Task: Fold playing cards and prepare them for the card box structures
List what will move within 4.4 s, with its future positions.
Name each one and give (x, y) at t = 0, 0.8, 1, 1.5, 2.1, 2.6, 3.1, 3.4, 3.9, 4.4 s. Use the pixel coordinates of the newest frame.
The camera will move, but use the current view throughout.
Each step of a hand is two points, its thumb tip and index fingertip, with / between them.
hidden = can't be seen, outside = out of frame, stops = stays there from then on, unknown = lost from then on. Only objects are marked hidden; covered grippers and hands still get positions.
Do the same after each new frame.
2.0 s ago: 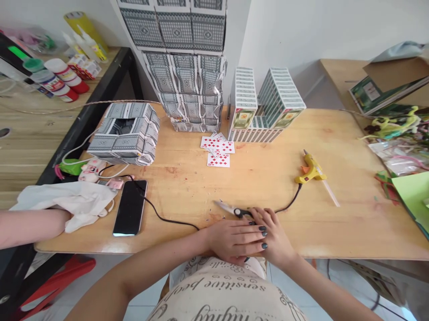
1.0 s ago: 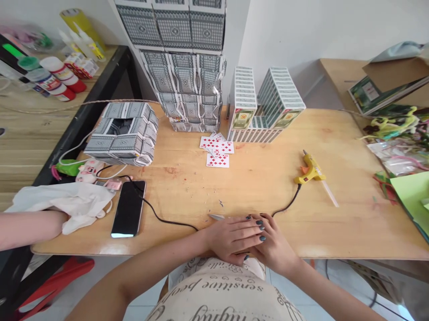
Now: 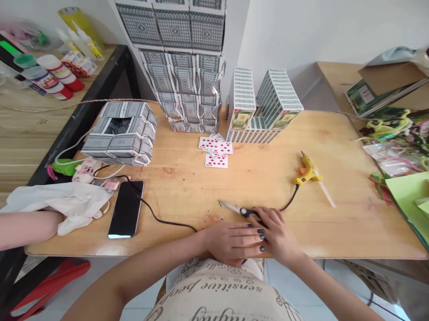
black-handled scissors: (244, 211) (234, 225) (251, 229) (250, 227) stops
left hand: (244, 269)/(256, 253) (268, 259)/(273, 239) (273, 253)/(270, 218) (275, 251)/(271, 217) (276, 254)/(275, 220) (277, 261)/(277, 227) (277, 260)/(278, 230) (277, 257)/(276, 223) (277, 261)/(278, 231) (276, 267)/(278, 239)
right hand: (258, 231)/(249, 220) (267, 242)/(264, 244) (266, 245)/(256, 236) (267, 244)/(255, 235) (264, 244)/(254, 237) (267, 243)/(268, 249) (268, 241)/(269, 248) (265, 239)/(260, 239) (267, 241)/(266, 246) (269, 243)/(267, 247)

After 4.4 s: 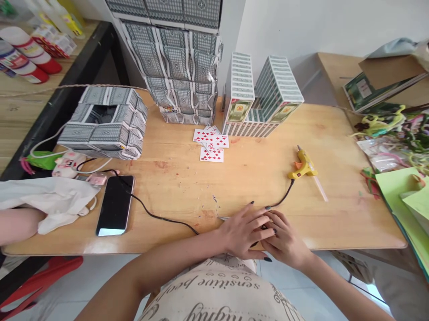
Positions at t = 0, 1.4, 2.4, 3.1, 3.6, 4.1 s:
black-handled scissors: (243, 222) (249, 204) (240, 213) (241, 211) (236, 212) (236, 212)
left hand: (269, 261)/(273, 234) (262, 268)/(267, 254) (259, 260)/(269, 247) (258, 264)/(268, 249) (256, 265)/(262, 251) (257, 258)/(265, 245)
right hand: (263, 237)/(261, 242) (261, 228)/(250, 216) (257, 228)/(246, 213) (258, 227)/(247, 211) (253, 226)/(242, 212) (253, 225)/(242, 212)

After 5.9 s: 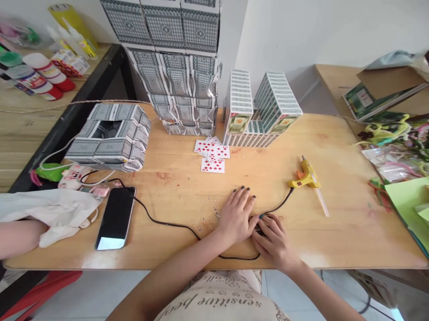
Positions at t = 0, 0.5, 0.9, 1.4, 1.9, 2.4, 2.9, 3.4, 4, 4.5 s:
black-handled scissors: (255, 227) (254, 225) (252, 219) (252, 225) (252, 229) (251, 229) stops
left hand: (259, 216)/(256, 198) (260, 214)/(255, 191) (260, 210)/(256, 192) (255, 214)/(253, 196) (256, 214)/(251, 193) (259, 214)/(254, 193) (260, 213)/(255, 192) (259, 214)/(252, 190) stops
right hand: (256, 236)/(249, 231) (254, 232)/(247, 228) (251, 229)/(245, 223) (253, 233)/(245, 227) (255, 237)/(248, 226) (255, 239)/(248, 226) (255, 238)/(249, 224) (256, 242)/(249, 227) (253, 240)/(247, 227) (249, 236)/(245, 223)

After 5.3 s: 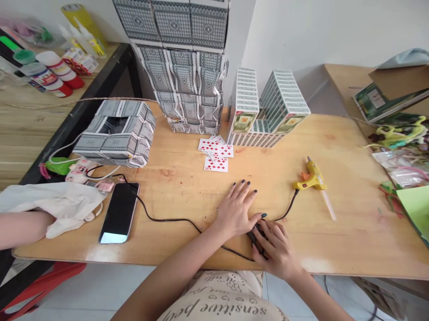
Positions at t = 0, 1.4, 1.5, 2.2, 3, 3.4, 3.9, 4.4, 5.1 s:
left hand: (263, 216)/(257, 193) (265, 214)/(259, 193) (265, 211)/(260, 191) (266, 222)/(258, 195) (265, 209)/(257, 188) (263, 218)/(259, 195) (268, 220)/(259, 195) (267, 220)/(258, 197) (256, 210)/(258, 198)

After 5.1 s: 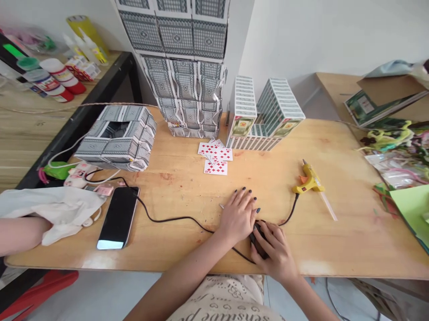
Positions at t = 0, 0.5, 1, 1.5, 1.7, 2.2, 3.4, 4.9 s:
left hand: (256, 212)/(258, 201) (264, 221)/(260, 198) (261, 216)/(260, 198) (256, 209)/(260, 201) (259, 209)/(261, 196) (261, 219)/(260, 200) (259, 215)/(258, 198) (261, 219)/(259, 199)
right hand: (255, 244)/(250, 231) (264, 248)/(256, 235) (261, 248)/(254, 236) (257, 243)/(254, 231) (257, 242)/(253, 229) (265, 246)/(256, 233) (264, 244)/(255, 232) (261, 244)/(252, 230)

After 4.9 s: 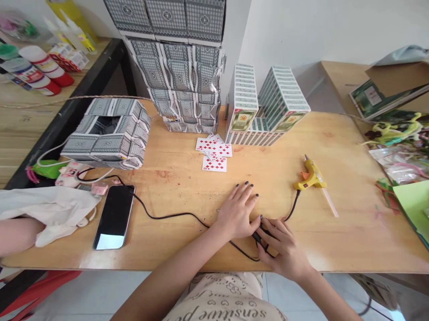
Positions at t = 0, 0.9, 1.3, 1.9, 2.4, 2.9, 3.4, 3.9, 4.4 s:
black-handled scissors: (256, 234) (253, 227) (244, 243) (240, 215) (237, 215) (229, 222) (229, 222) (231, 221) (239, 208)
left hand: (261, 218)/(259, 197) (258, 211)/(257, 200) (241, 233)/(251, 219) (243, 264)/(257, 248) (243, 271)/(252, 253) (243, 272)/(252, 252) (242, 273)/(250, 253) (242, 270)/(251, 251) (243, 269)/(251, 250)
right hand: (261, 242)/(252, 229) (253, 234)/(250, 222) (249, 252)/(239, 242) (247, 247)/(242, 242) (249, 240)/(238, 229) (249, 240)/(237, 226) (249, 239)/(238, 225) (248, 237)/(240, 225) (248, 233)/(240, 221)

